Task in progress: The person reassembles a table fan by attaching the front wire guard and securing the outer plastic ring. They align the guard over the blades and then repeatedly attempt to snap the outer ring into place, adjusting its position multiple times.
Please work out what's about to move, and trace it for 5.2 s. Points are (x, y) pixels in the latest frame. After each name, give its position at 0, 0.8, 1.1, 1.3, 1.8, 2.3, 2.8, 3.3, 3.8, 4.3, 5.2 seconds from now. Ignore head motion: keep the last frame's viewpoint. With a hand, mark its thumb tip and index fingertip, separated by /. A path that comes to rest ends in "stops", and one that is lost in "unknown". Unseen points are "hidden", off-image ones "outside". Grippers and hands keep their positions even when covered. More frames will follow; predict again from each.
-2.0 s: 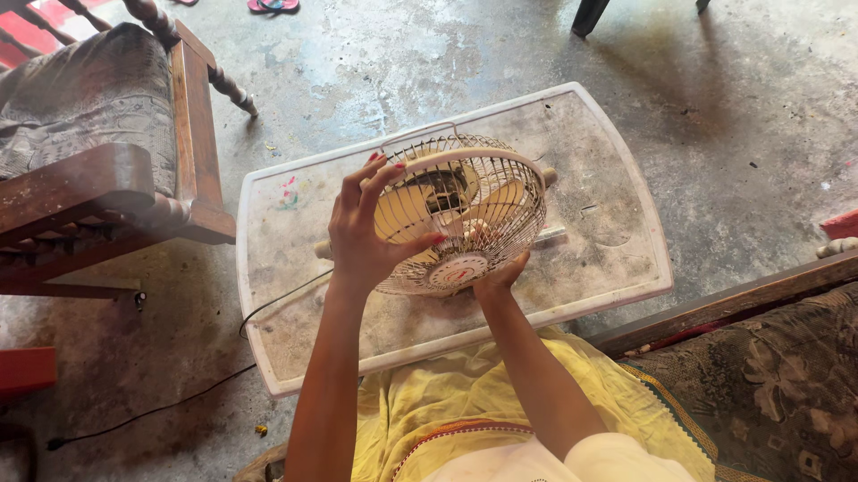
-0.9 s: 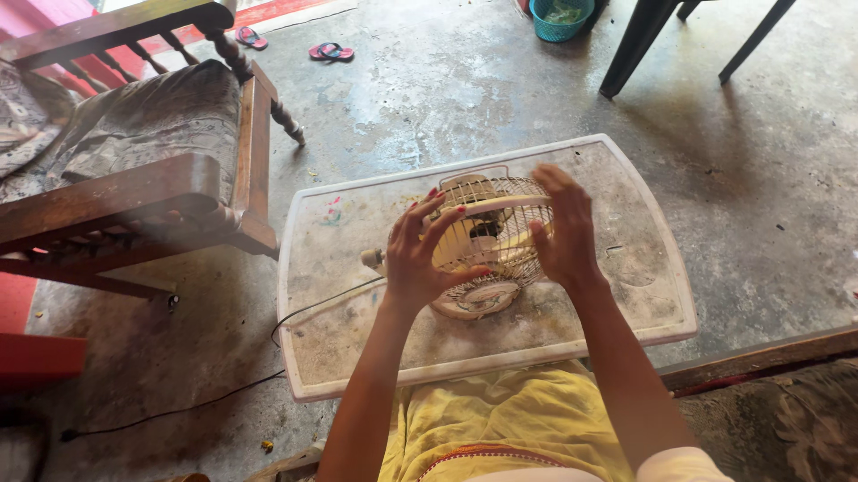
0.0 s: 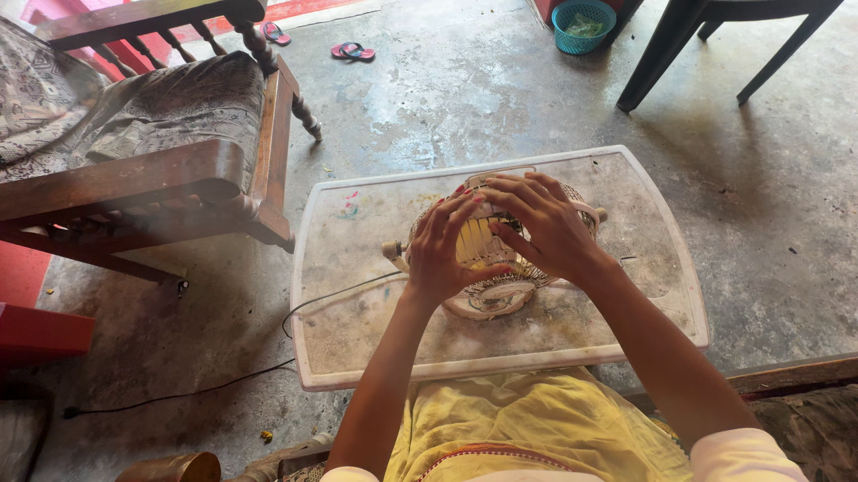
cream plastic guard ring: (516, 195) (517, 194) (555, 198) (556, 198) (557, 194) (553, 193) (548, 195) (562, 193) (564, 186) (567, 180) (581, 165)
left hand: (511, 268)/(479, 199) (485, 249)/(448, 180) (471, 240)/(437, 175) (464, 235)/(423, 173) (453, 234)/(419, 172) (463, 266)/(418, 202) (471, 303)/(457, 283) (472, 299)/(452, 276) (416, 304)/(419, 292) (475, 299)/(467, 282) (469, 311)/(462, 299)
right hand: (490, 228)/(485, 192) (481, 215)/(472, 199) (476, 212)/(467, 188) (458, 235)/(454, 180) (453, 264)/(460, 183) (454, 267)/(464, 190) (450, 266)/(463, 193) (454, 266)/(464, 191) (450, 258)/(465, 187) (447, 252)/(459, 178) (463, 145)/(466, 124)

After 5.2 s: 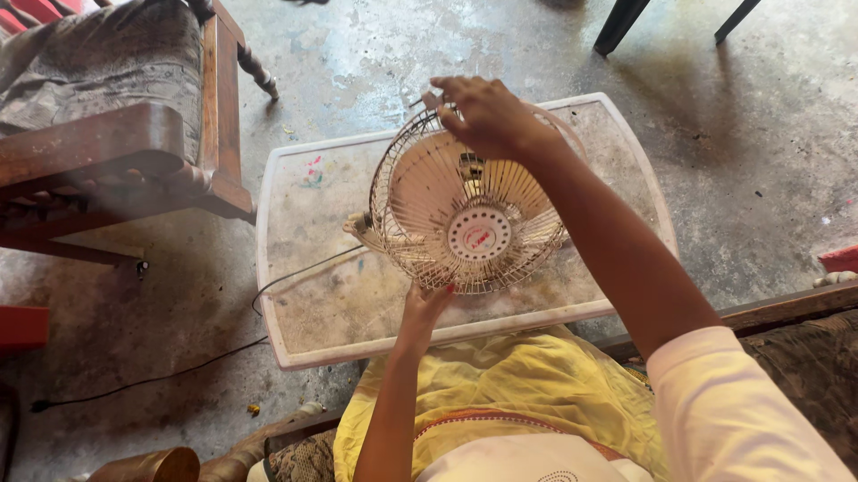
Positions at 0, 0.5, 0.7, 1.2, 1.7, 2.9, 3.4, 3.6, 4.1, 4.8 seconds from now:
cream plastic guard ring: (563, 129) (574, 162) (586, 194) (561, 174) (566, 202) (543, 257) (525, 279) (514, 284) (504, 297) (557, 299)
left hand: (447, 288)/(439, 274) (448, 283)/(425, 276) (450, 278)/(427, 268) (452, 284)/(402, 267) (457, 279)/(399, 262) (417, 289)/(395, 273) (432, 291)/(420, 275) (434, 285)/(429, 272) (427, 300)/(428, 290) (406, 322)/(403, 300)
right hand: (433, 110)/(434, 83) (469, 93)/(474, 80) (513, 81)/(513, 66) (554, 127)/(544, 114) (555, 138)/(542, 123) (562, 130)/(552, 114) (625, 219)/(613, 216) (547, 265)/(536, 270) (540, 258)/(536, 255) (598, 207)/(592, 205)

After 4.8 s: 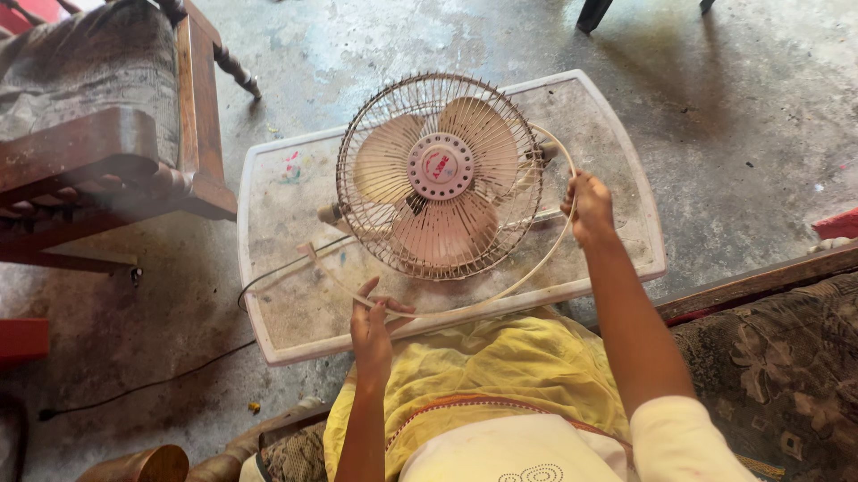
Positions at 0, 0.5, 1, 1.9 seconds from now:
cream plastic guard ring: (534, 270) (549, 257) (533, 252) (520, 221)
left hand: (381, 301)/(378, 280) (377, 302)/(372, 278) (338, 270)/(336, 251) (325, 273)/(322, 257)
right hand: (574, 175)/(569, 173) (595, 140)/(595, 133) (560, 106)/(554, 98) (569, 100)/(562, 90)

